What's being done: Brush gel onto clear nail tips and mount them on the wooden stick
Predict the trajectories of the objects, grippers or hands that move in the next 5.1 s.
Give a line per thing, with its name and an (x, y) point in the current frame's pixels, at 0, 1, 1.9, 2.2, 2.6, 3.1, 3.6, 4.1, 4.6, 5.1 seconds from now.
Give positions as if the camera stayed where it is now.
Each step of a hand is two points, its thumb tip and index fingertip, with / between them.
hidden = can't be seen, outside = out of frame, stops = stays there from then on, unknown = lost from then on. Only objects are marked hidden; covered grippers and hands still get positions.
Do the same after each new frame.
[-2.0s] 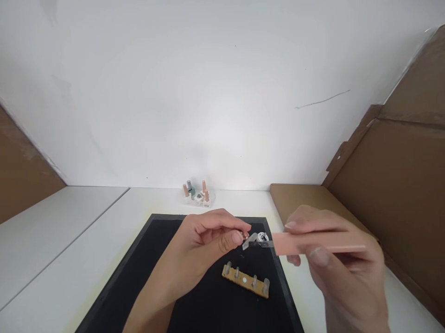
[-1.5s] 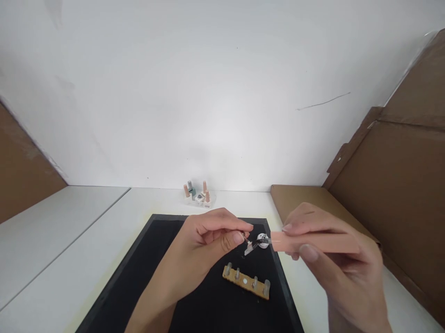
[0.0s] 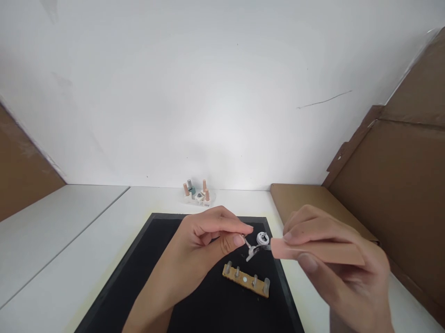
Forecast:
pink-handled gel brush: (311, 251) (314, 251) (311, 233) (283, 212) (270, 229) (266, 230) (276, 208) (305, 225) (300, 238) (295, 236)
clear nail tip on metal holder: (250, 250) (249, 251) (248, 251) (248, 237) (252, 241) (250, 233) (243, 224) (245, 228) stops
left hand: (245, 237)/(260, 232) (243, 238)/(258, 234) (242, 240)/(252, 240) (245, 239)/(246, 232) (253, 242)/(257, 239) (252, 234)/(254, 238) (247, 226)/(248, 230) (253, 231)/(251, 236) (251, 235)/(244, 244) (254, 234)/(245, 246)
right hand: (290, 245)/(285, 252) (304, 249)/(287, 252) (296, 227)/(294, 239) (276, 212)/(278, 221) (263, 233)/(263, 231) (260, 233)/(260, 230) (269, 210)/(269, 215) (294, 221)/(289, 236) (290, 238)/(280, 244) (274, 233)/(275, 237)

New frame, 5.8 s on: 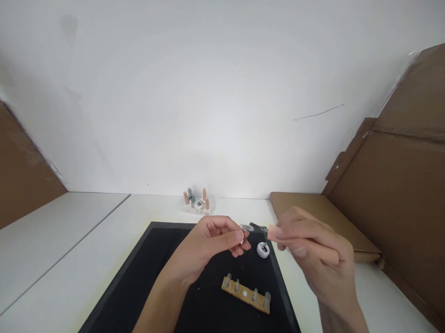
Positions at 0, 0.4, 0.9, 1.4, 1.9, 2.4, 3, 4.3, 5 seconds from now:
pink-handled gel brush: (298, 242) (288, 243) (286, 246) (287, 244) (283, 244) (292, 245) stops
clear nail tip on metal holder: (245, 229) (244, 232) (246, 235) (245, 237) (247, 235) (244, 237) (244, 239) (248, 246) (249, 246)
left hand: (251, 233)/(247, 242) (251, 236)/(244, 243) (254, 239)/(249, 243) (253, 239)/(249, 244) (255, 240)/(249, 244) (251, 241)/(246, 242) (251, 244)/(246, 245) (252, 248)/(249, 244) (252, 248)/(250, 246)
right hand: (285, 244)/(274, 244) (272, 246)/(264, 234) (270, 249)/(262, 244) (273, 241)/(263, 241) (269, 244)/(261, 241) (277, 243)/(269, 243) (278, 237)/(270, 242) stops

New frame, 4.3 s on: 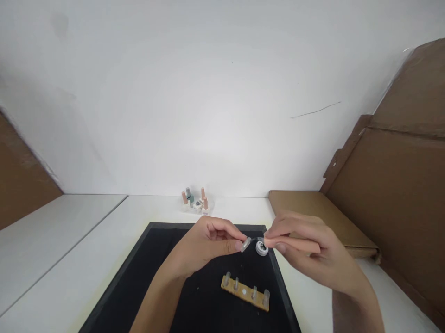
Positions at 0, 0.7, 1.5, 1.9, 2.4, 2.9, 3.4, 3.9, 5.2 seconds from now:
pink-handled gel brush: (288, 243) (289, 241) (289, 234) (275, 237) (267, 237) (267, 238) (270, 220) (296, 241) (288, 243)
clear nail tip on metal holder: (245, 244) (247, 245) (247, 237) (247, 235) (248, 235) (248, 235) (242, 232) (243, 233) (246, 240)
left hand: (249, 246)/(247, 243) (249, 247)/(248, 245) (251, 243)/(250, 246) (250, 239)/(249, 244) (251, 238)/(250, 243) (251, 239)/(250, 244) (244, 233)/(244, 240) (249, 235)/(245, 246) (252, 241)/(249, 247)
right hand: (274, 239)/(265, 245) (275, 237)/(267, 243) (276, 232)/(277, 242) (266, 242)/(268, 241) (261, 245)/(262, 242) (260, 244)/(261, 241) (262, 218)/(264, 229) (278, 241)/(272, 239) (273, 240)/(265, 244)

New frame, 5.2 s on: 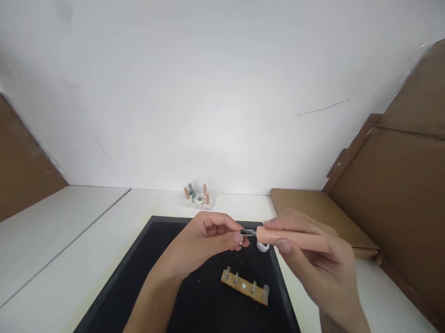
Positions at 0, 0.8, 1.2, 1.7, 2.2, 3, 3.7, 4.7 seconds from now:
pink-handled gel brush: (288, 239) (310, 238) (297, 248) (297, 251) (301, 254) (301, 255) (305, 257) (293, 254)
clear nail tip on metal holder: (245, 234) (238, 231) (238, 225) (239, 226) (241, 227) (241, 228) (241, 227) (246, 230)
left hand: (251, 235)/(248, 241) (244, 233)/(240, 240) (243, 228)/(242, 236) (245, 229)/(243, 237) (245, 229)/(243, 235) (243, 229)/(243, 236) (244, 228)/(243, 234) (253, 231)/(247, 239)
right hand: (273, 235)/(264, 238) (288, 235)/(278, 234) (280, 249)/(267, 243) (277, 241)/(266, 238) (281, 244)/(270, 244) (280, 243)/(266, 243) (284, 246)/(272, 246) (273, 247)/(261, 239)

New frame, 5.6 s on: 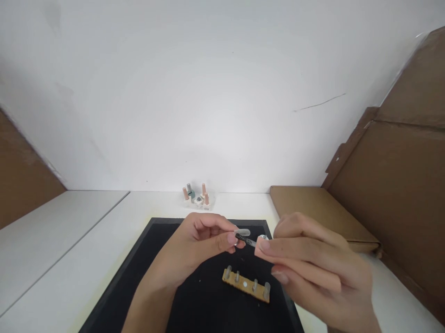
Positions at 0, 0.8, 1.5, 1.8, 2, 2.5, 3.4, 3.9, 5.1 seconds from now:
pink-handled gel brush: (292, 264) (299, 257) (299, 258) (301, 255) (305, 253) (302, 263) (311, 254) (308, 251) (302, 257)
clear nail tip on metal holder: (241, 233) (238, 237) (248, 242) (250, 253) (251, 257) (253, 244) (254, 255) (256, 258) (239, 241)
left hand: (248, 234)/(243, 240) (243, 239)/(240, 243) (240, 234)/(250, 236) (243, 245)/(255, 246) (242, 247)/(256, 251) (240, 235)/(252, 240) (242, 246)/(254, 253) (245, 250)/(258, 255) (248, 245)/(247, 247)
right hand: (270, 257)/(257, 249) (282, 245)/(265, 248) (275, 257)/(265, 261) (278, 252)/(270, 262) (282, 248)/(269, 260) (283, 258)/(276, 274) (288, 245)/(283, 271) (284, 245)/(279, 259) (280, 259)/(267, 246)

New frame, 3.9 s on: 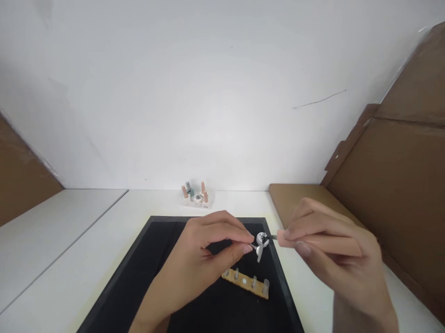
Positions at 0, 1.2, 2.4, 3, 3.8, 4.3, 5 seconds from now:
pink-handled gel brush: (314, 242) (310, 246) (302, 247) (311, 254) (310, 256) (319, 255) (316, 254)
clear nail tip on metal holder: (259, 251) (240, 233) (250, 231) (250, 239) (256, 242) (253, 247) (249, 235)
left hand: (246, 243)/(261, 248) (250, 237)/(249, 238) (247, 229)/(254, 230) (247, 232)/(254, 233) (250, 234)/(260, 235) (248, 237)/(256, 237) (247, 233)/(251, 231)
right hand: (288, 237)/(283, 251) (286, 250)/(271, 236) (277, 249)/(267, 249) (283, 252)/(275, 260) (284, 251)/(276, 262) (288, 246)/(280, 261) (284, 249)/(274, 252)

